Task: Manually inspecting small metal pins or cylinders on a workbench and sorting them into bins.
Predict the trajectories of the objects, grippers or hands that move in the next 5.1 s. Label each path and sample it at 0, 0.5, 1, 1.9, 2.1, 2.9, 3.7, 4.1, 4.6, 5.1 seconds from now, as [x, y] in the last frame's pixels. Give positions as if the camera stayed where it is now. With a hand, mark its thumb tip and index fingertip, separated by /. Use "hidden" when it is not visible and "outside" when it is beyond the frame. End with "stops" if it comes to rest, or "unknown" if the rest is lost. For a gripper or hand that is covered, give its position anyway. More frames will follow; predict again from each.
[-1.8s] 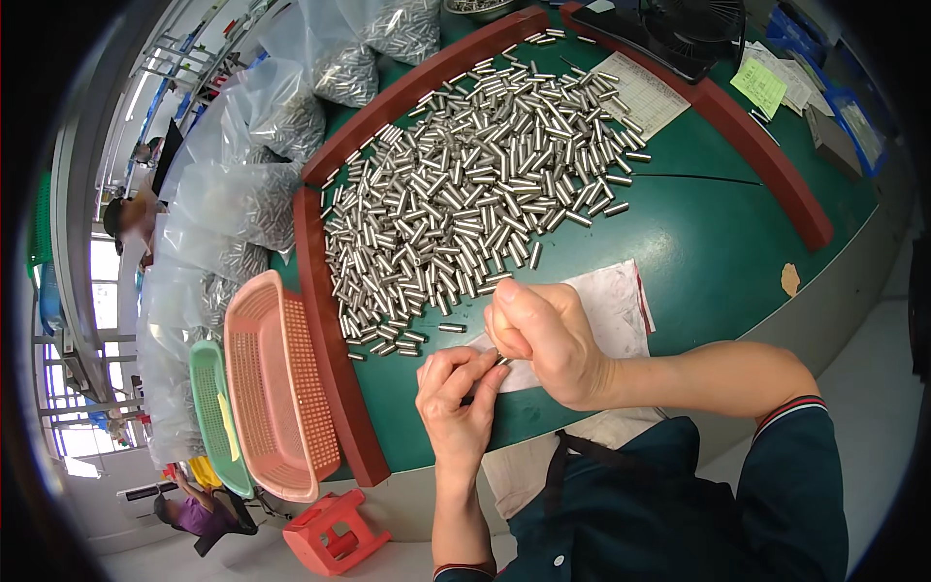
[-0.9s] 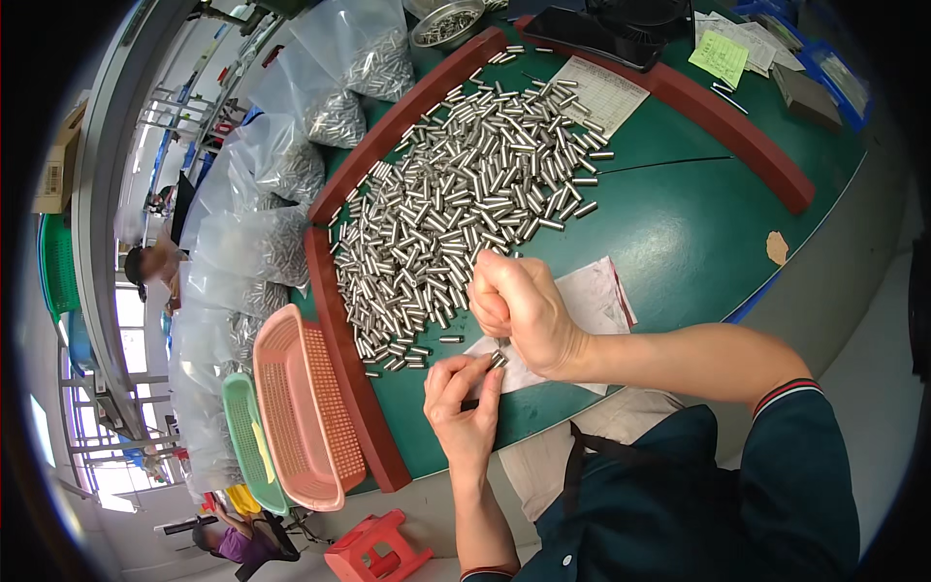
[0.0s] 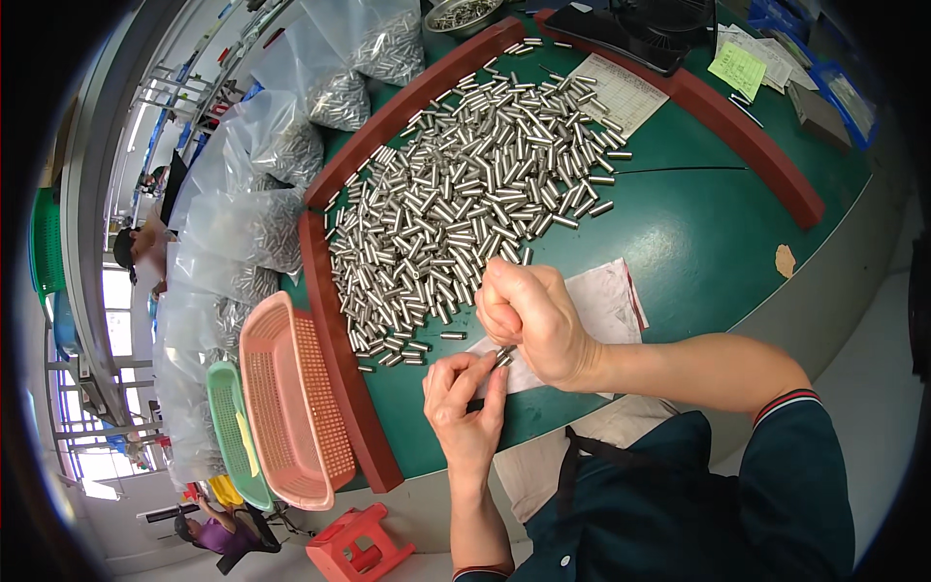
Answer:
pair of small metal cylinders: [502, 358] [503, 363] [512, 376] [508, 396] [508, 396] [508, 396] [508, 396] [508, 396] [512, 392] [502, 379]
metal scraper with wrapped handle: [508, 348] hidden hidden [557, 356] [557, 339] [558, 323] [554, 327] [538, 326] [514, 324] [527, 335]
stained white cloth: [586, 314] [586, 314] [586, 314] [555, 359] [552, 352] [545, 355] [542, 358] [527, 356] [513, 370] [519, 366]
left hand: [500, 373]/[487, 358] [501, 370]/[491, 359] [514, 387]/[505, 373] [495, 369]/[487, 351] [510, 365]/[502, 358] [492, 376]/[473, 383] [499, 373]/[482, 337] [448, 385]/[435, 361] [511, 406]/[502, 399] [481, 395]/[475, 391]
right hand: [489, 258]/[517, 322] [475, 289]/[509, 344] [514, 279]/[550, 334] [548, 348]/[519, 343] [560, 334]/[515, 315] [566, 317]/[525, 312] [569, 322]/[514, 317] [574, 322]/[561, 324] [492, 328]/[476, 330] [539, 342]/[529, 340]

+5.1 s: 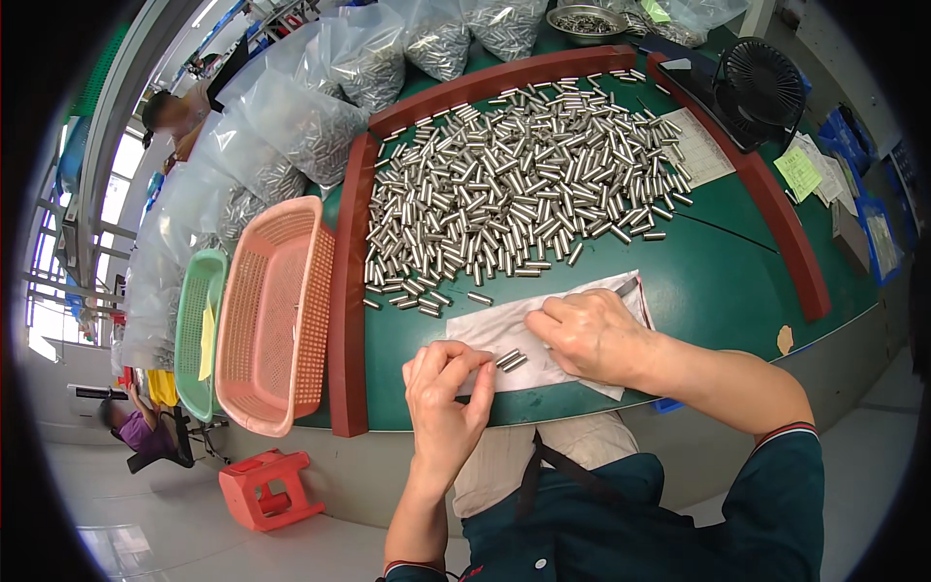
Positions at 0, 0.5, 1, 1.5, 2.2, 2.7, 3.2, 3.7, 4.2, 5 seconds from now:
pair of small metal cylinders: [511, 359] [509, 359] [509, 302] [508, 235] [522, 251] [523, 250] [531, 256] [535, 258] [533, 259] [543, 253]
metal scraper with wrapped handle: [555, 323] [554, 337] [553, 337] [565, 237] [573, 248] [573, 250] [575, 260] [581, 261] [577, 263] [598, 286]
left hand: [485, 369]/[481, 362] [508, 373]/[496, 356] [498, 364]/[496, 360] [502, 248]/[516, 242] [512, 254]/[533, 260] [518, 261]/[532, 264] [527, 269]/[525, 250] [530, 271]/[532, 248] [529, 271]/[531, 248] [538, 278]/[528, 230]
right hand: [555, 337]/[549, 330] [555, 335]/[533, 316] [554, 335]/[536, 319] [522, 253]/[514, 233] [534, 256]/[525, 241] [537, 256]/[526, 243] [534, 262]/[522, 239] [533, 269]/[521, 242] [534, 272]/[518, 243] [548, 240]/[542, 247]

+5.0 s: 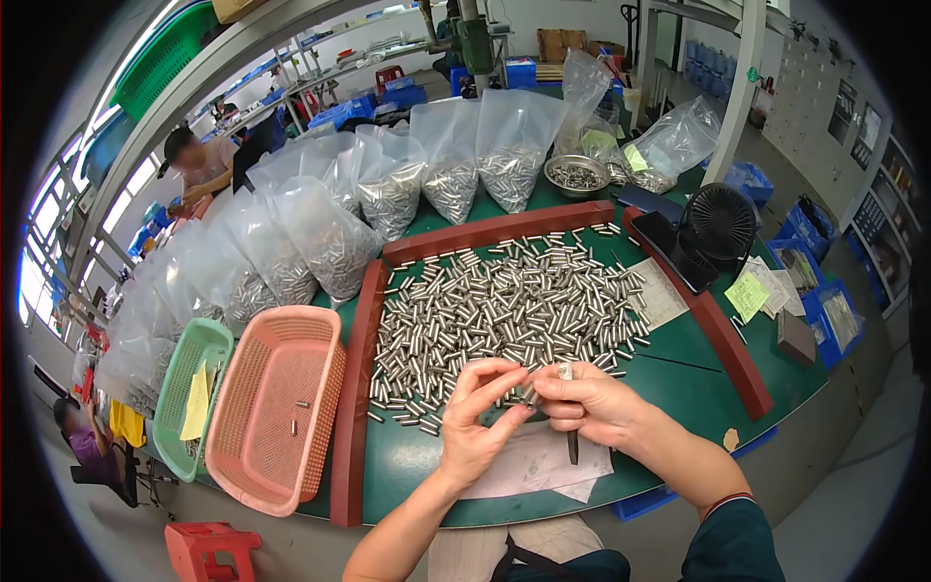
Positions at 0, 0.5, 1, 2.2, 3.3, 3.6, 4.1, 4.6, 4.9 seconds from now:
pair of small metal cylinders: [529, 390] [525, 393] [505, 381] [491, 374] [491, 381] [496, 380] [503, 380] [504, 385] [507, 389]
metal scraper with wrapped handle: [570, 415] [562, 432] [561, 427] [540, 435] stops
thin black rod: [679, 362] [679, 362] [679, 362] [679, 362] [668, 359] [672, 357] [596, 391] [584, 404] [568, 417]
left hand: [523, 409]/[520, 372] [525, 406]/[524, 381] [508, 393]/[513, 377] [492, 382]/[500, 377] [490, 386]/[497, 383] [494, 385]/[503, 383] [497, 388]/[506, 385] [503, 392]/[512, 393] [504, 396]/[512, 396]
right hand: [534, 381]/[529, 385] [527, 384]/[526, 396] [526, 388]/[519, 396] [521, 454]/[530, 431] [677, 364]/[677, 362] [683, 362]/[681, 361] [570, 389]/[576, 382] [551, 402]/[560, 397] [544, 412]/[549, 403]

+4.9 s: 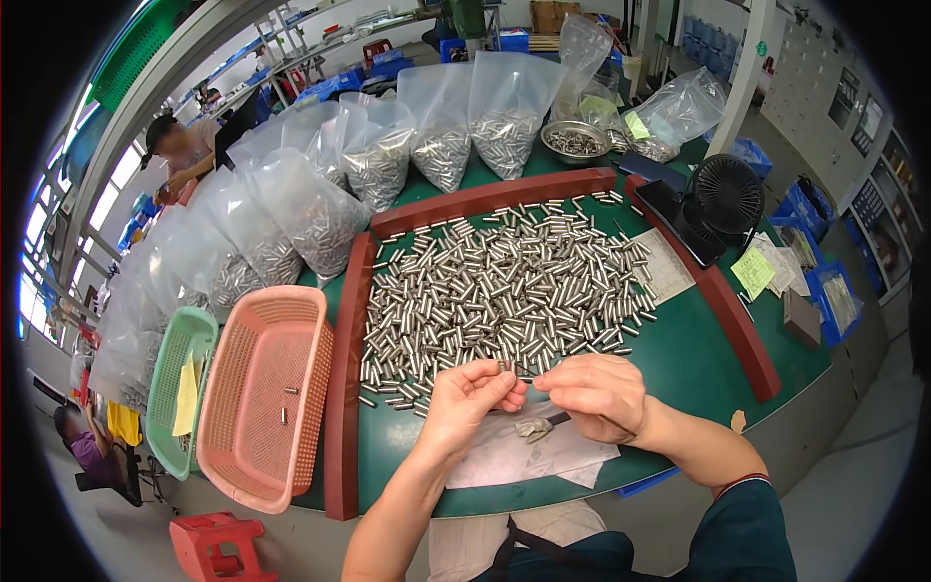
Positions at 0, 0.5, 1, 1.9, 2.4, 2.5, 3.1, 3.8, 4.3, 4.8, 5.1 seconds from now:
pair of small metal cylinders: [508, 368] [507, 369] [495, 361] [495, 362] [483, 355] [481, 352] [502, 361] [495, 356] [495, 357] [507, 365] [488, 351]
thin black rod: [579, 406] [572, 417] [581, 409] [574, 411] [571, 415] [575, 413] [574, 412] [555, 416] [578, 407] [555, 413] [579, 415]
left hand: [504, 376]/[512, 376] [505, 376]/[510, 369] [496, 369]/[504, 371] [499, 370]/[503, 370] [488, 364]/[490, 357] [482, 360]/[489, 356] [498, 369]/[507, 367] [494, 365]/[501, 360] [491, 363]/[500, 367] [505, 373]/[509, 364] [484, 359]/[495, 361]
right hand: [550, 397]/[556, 388] [533, 412]/[547, 398] [543, 405]/[554, 393] [541, 406]/[540, 395] [543, 419]/[541, 410] [548, 416]/[545, 410] [546, 402]/[539, 393] [536, 421]/[530, 406] [550, 389]/[544, 390] [536, 407]/[527, 397] [548, 412]/[540, 406]

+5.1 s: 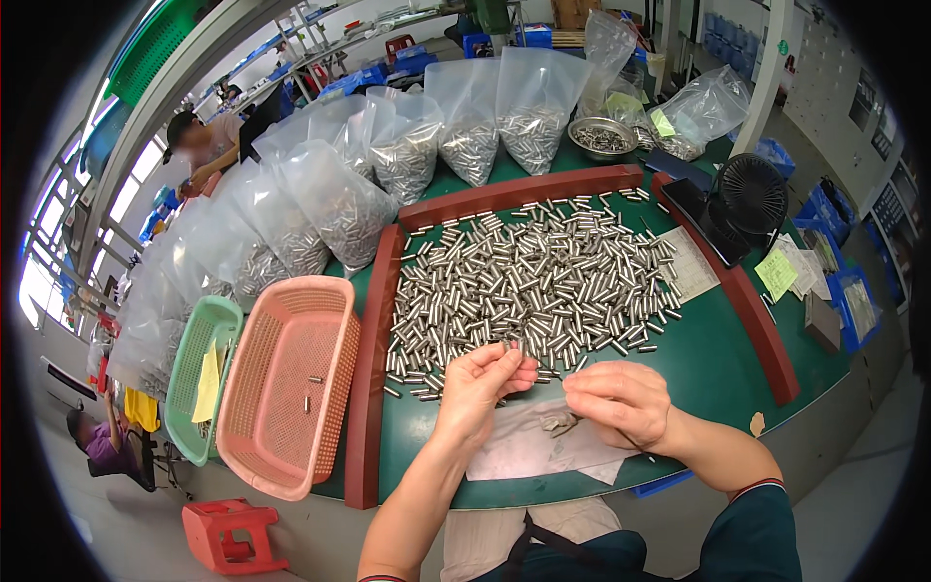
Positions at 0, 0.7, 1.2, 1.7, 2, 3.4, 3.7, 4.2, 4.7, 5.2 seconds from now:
thin black rod: [604, 409] [599, 403] [601, 402] [603, 401] [615, 393] [618, 387] stops

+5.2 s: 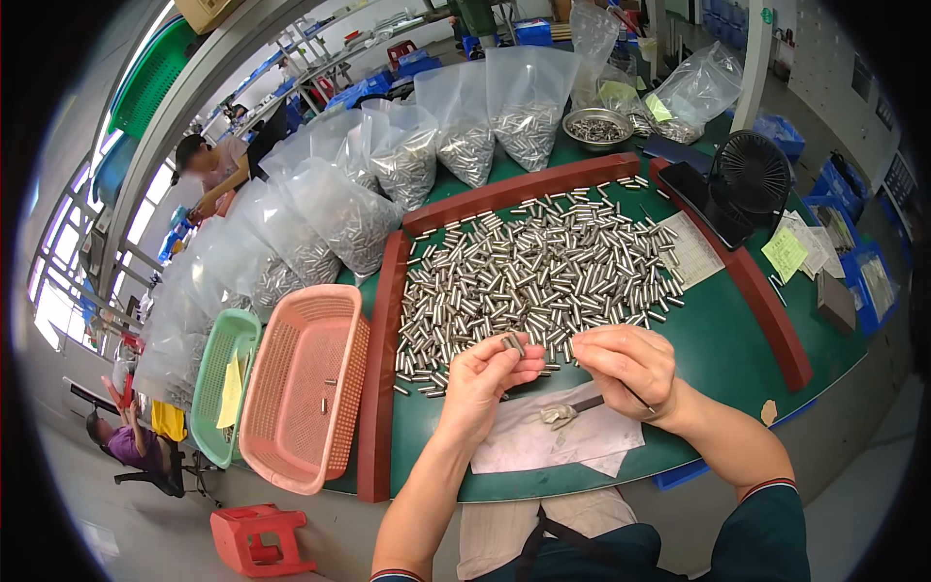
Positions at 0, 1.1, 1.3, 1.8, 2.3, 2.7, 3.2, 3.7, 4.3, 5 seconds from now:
pair of small metal cylinders: [514, 345] [309, 390] stops
thin black rod: [612, 375] [613, 383] [613, 385] [610, 384] [609, 386] [606, 385] [613, 392] [616, 401] [609, 403] [608, 402]
pair of small metal cylinders: hidden [453, 397] [453, 397] [456, 398] [460, 401] [482, 382] [513, 354] [508, 349] [507, 352] [508, 356]
left hand: [510, 348]/[520, 337] [431, 412]/[430, 406] [437, 415]/[437, 406] [444, 410]/[446, 393] [448, 412]/[453, 396] [447, 405]/[452, 392] [510, 364]/[514, 349] [501, 351]/[513, 347] [508, 359]/[520, 351] [501, 351]/[519, 350]
right hand: [582, 362]/[575, 350] [581, 365]/[572, 358] [579, 367]/[569, 357] [576, 367]/[569, 358] [576, 370]/[568, 360] [575, 371]/[566, 362] [577, 372]/[573, 368] [575, 387]/[570, 379] [572, 389]/[567, 381] [568, 384]/[566, 380]

